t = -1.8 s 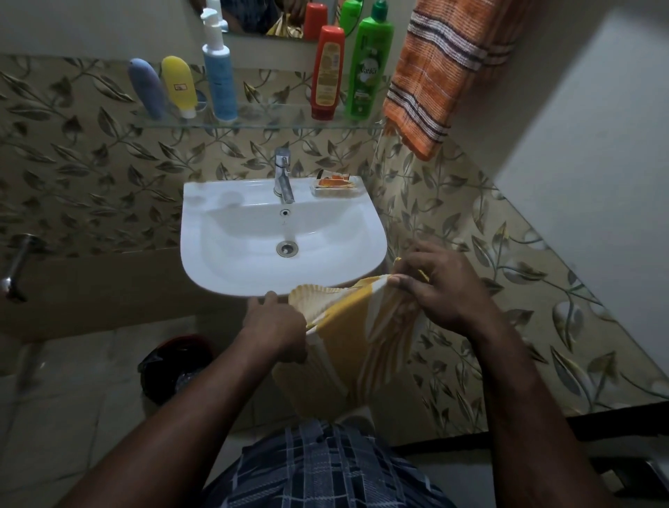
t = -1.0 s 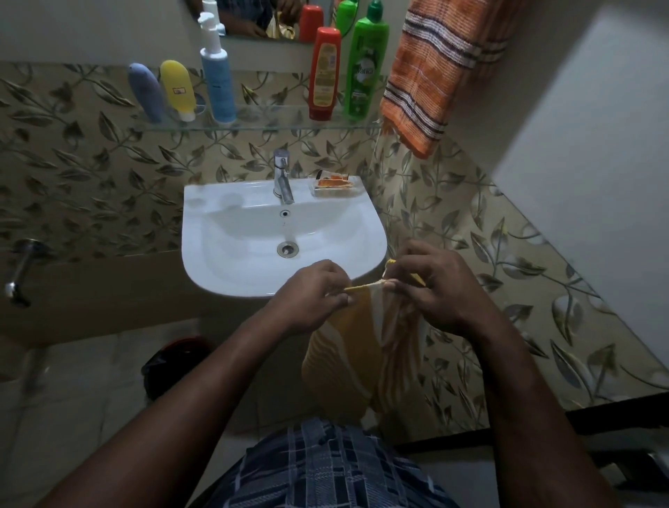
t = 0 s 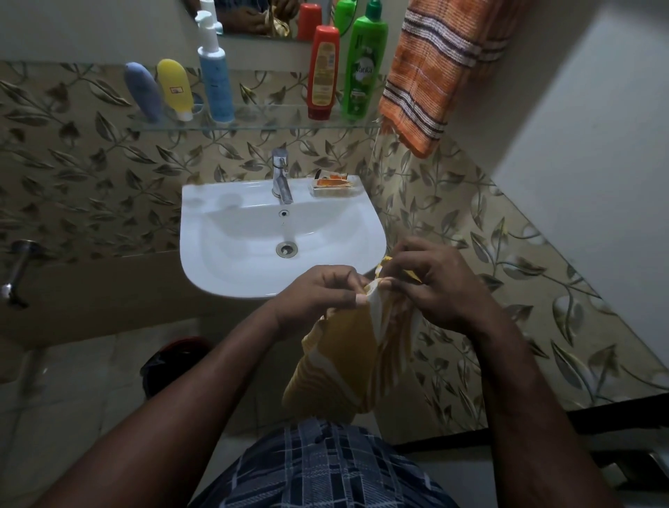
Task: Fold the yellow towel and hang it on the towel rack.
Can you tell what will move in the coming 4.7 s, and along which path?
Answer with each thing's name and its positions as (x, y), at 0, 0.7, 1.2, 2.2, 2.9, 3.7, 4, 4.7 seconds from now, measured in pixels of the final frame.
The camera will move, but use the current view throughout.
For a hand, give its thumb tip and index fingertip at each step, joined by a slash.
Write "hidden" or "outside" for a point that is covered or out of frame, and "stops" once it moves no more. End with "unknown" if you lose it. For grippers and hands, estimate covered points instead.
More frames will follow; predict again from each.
yellow striped towel: (353, 350) (360, 333) (356, 334) (355, 342) (345, 360) (370, 338) (364, 336) (354, 347)
left hand: (365, 295)/(365, 299) (346, 289)/(349, 300) (339, 280)/(333, 286) (351, 282)/(351, 290) (352, 295)/(351, 294) (368, 293)/(369, 295) (357, 285)/(351, 291) (340, 285)/(340, 288)
right hand: (383, 283)/(383, 279) (392, 268)/(394, 265) (398, 267)/(400, 264) (384, 274)/(385, 259) (353, 301)/(363, 298) (386, 274)/(391, 271) (397, 271)/(402, 269) (396, 271)/(401, 271)

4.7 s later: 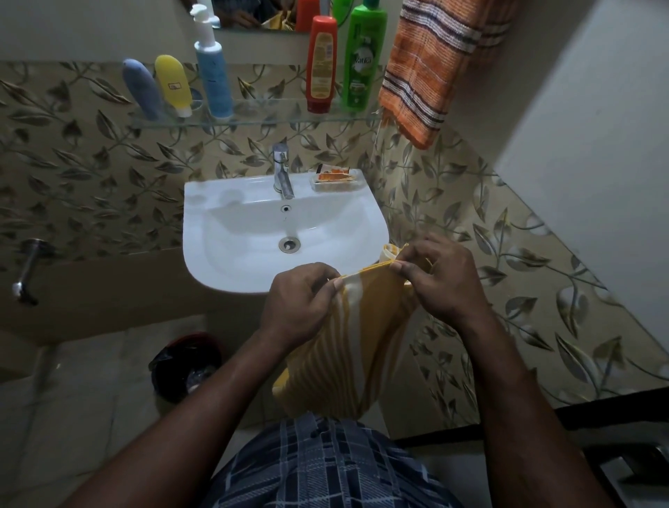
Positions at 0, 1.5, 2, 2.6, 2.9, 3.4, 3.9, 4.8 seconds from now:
yellow striped towel: (353, 340) (356, 338) (370, 324) (376, 317) (377, 328) (361, 348) (357, 327) (370, 314)
left hand: (338, 279)/(339, 282) (327, 305)/(351, 282) (351, 341)/(342, 338) (337, 305)/(338, 293) (383, 259)/(388, 253) (387, 289)/(381, 308) (295, 319)/(286, 306) (287, 279)/(285, 283)
right hand: (395, 265)/(400, 264) (375, 274)/(381, 274) (402, 249)/(409, 249) (413, 246)/(420, 247) (391, 262)/(397, 260) (397, 259)/(403, 259) (411, 255)/(419, 256) (454, 246)/(460, 248)

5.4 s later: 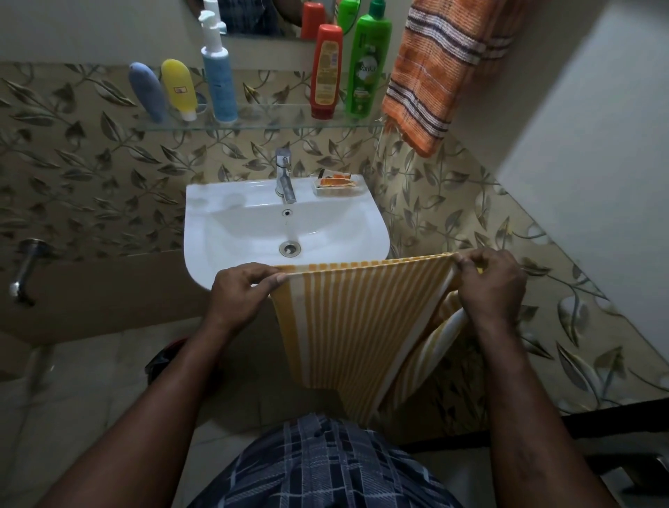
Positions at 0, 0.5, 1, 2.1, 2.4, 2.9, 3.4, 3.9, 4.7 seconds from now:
yellow striped towel: (366, 325) (365, 321) (355, 319) (345, 364) (346, 359) (331, 365) (334, 365) (335, 364) (357, 322)
left hand: (285, 274)/(285, 277) (282, 283)/(280, 277) (309, 281)/(309, 274) (351, 304)/(350, 297) (353, 292)/(350, 289) (353, 291)/(349, 287) (349, 288)/(344, 287) (349, 288)/(334, 286) (309, 344)/(296, 344)
right hand: (462, 255)/(464, 257) (450, 255)/(454, 260) (429, 257)/(426, 249) (358, 294)/(360, 281) (358, 294)/(359, 284) (356, 295)/(355, 288) (357, 292)/(354, 285) (347, 300)/(351, 286) (418, 243)/(418, 233)

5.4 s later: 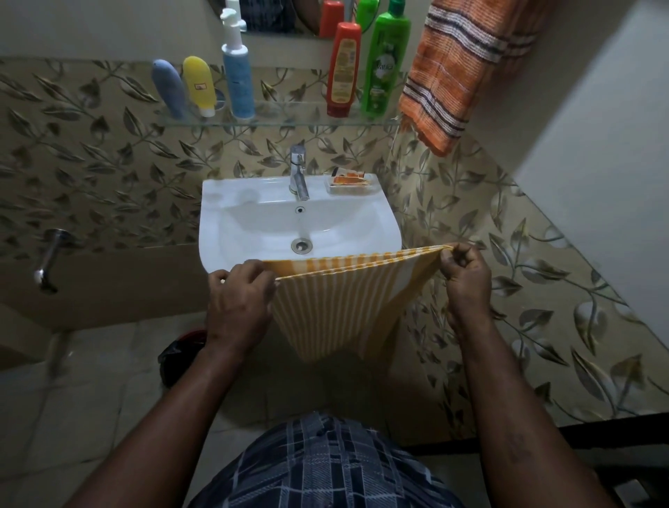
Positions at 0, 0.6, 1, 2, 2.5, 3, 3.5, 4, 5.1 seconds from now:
yellow striped towel: (350, 302) (343, 317) (346, 319) (349, 316) (350, 319) (351, 315) (347, 317) (343, 318) (341, 307)
left hand: (270, 287)/(269, 284) (267, 273)/(261, 275) (268, 290)/(264, 285) (273, 284)/(263, 287) (269, 288)/(271, 285) (270, 282)/(269, 280) (262, 272)/(262, 278) (270, 277)/(269, 270) (285, 263)/(284, 261)
right hand: (442, 254)/(444, 246) (440, 259)/(441, 252) (442, 256)/(444, 251) (449, 258)/(449, 253) (453, 257)/(452, 254) (459, 256)/(459, 250) (453, 257)/(453, 253) (455, 261)/(454, 255) (406, 255)/(406, 260)

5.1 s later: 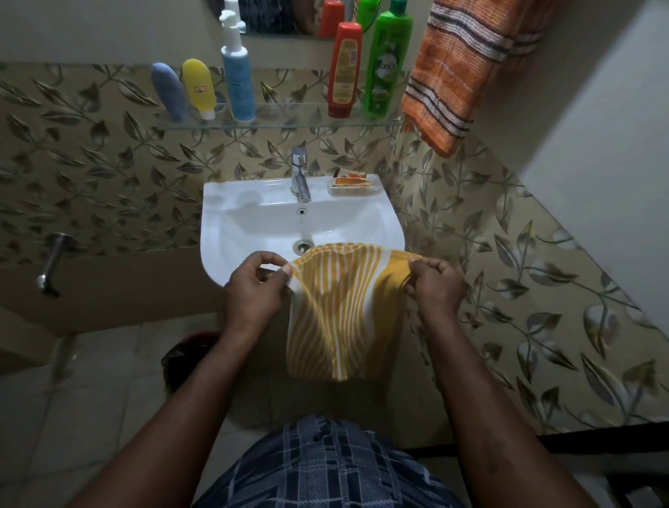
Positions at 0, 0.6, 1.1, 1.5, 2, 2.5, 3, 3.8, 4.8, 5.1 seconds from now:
yellow striped towel: (345, 312) (328, 362) (340, 331) (339, 310) (338, 313) (348, 330) (341, 368) (339, 367) (372, 315) (377, 308)
left hand: (287, 268)/(287, 266) (338, 296)/(345, 289) (296, 280)/(305, 270) (240, 266)/(259, 250) (232, 272)/(253, 254) (286, 292)/(310, 278) (340, 299)/(354, 286) (337, 297)/(332, 286) (276, 303)/(281, 291) (289, 316)/(294, 307)
right hand: (410, 259)/(411, 263) (348, 292)/(353, 292) (388, 280)/(391, 278) (457, 258)/(460, 256) (457, 247)/(460, 244) (414, 270)/(417, 274) (360, 292)/(365, 294) (348, 298)/(352, 296) (464, 232)/(466, 232) (456, 220)/(457, 219)

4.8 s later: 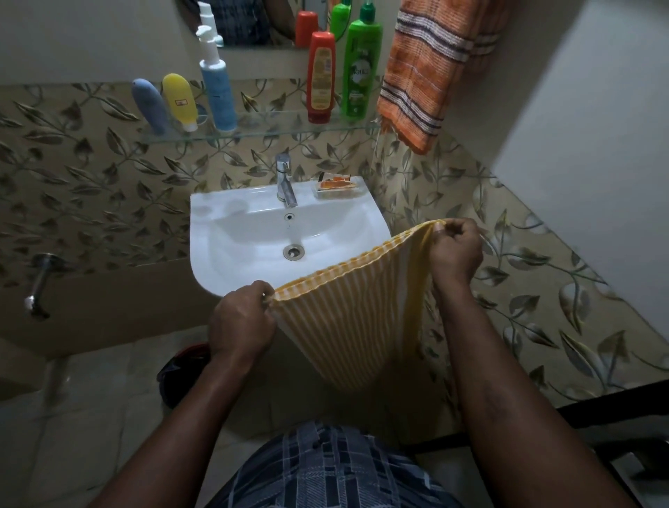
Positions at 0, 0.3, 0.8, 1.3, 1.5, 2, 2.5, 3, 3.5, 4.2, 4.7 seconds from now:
yellow striped towel: (361, 309) (365, 302) (368, 292) (370, 293) (368, 292) (368, 296) (353, 299) (353, 301) (341, 319) (352, 294) (349, 319)
left hand: (267, 304)/(271, 292) (281, 316)/(285, 308) (287, 337)/(286, 337) (283, 337)/(291, 323) (284, 326)/(288, 317) (297, 318)/(288, 318) (275, 295)/(263, 308) (284, 294)/(285, 300) (264, 280)/(272, 273) (301, 286)/(320, 281) (262, 281)/(278, 276)
right hand: (444, 224)/(445, 223) (435, 213)/(436, 212) (419, 204)/(420, 205) (431, 199)/(432, 198) (434, 201)/(434, 199) (436, 204)/(436, 201) (433, 215)/(429, 212) (432, 216)/(432, 215) (437, 220)/(436, 219) (432, 232)/(429, 227) (437, 243)/(438, 238)

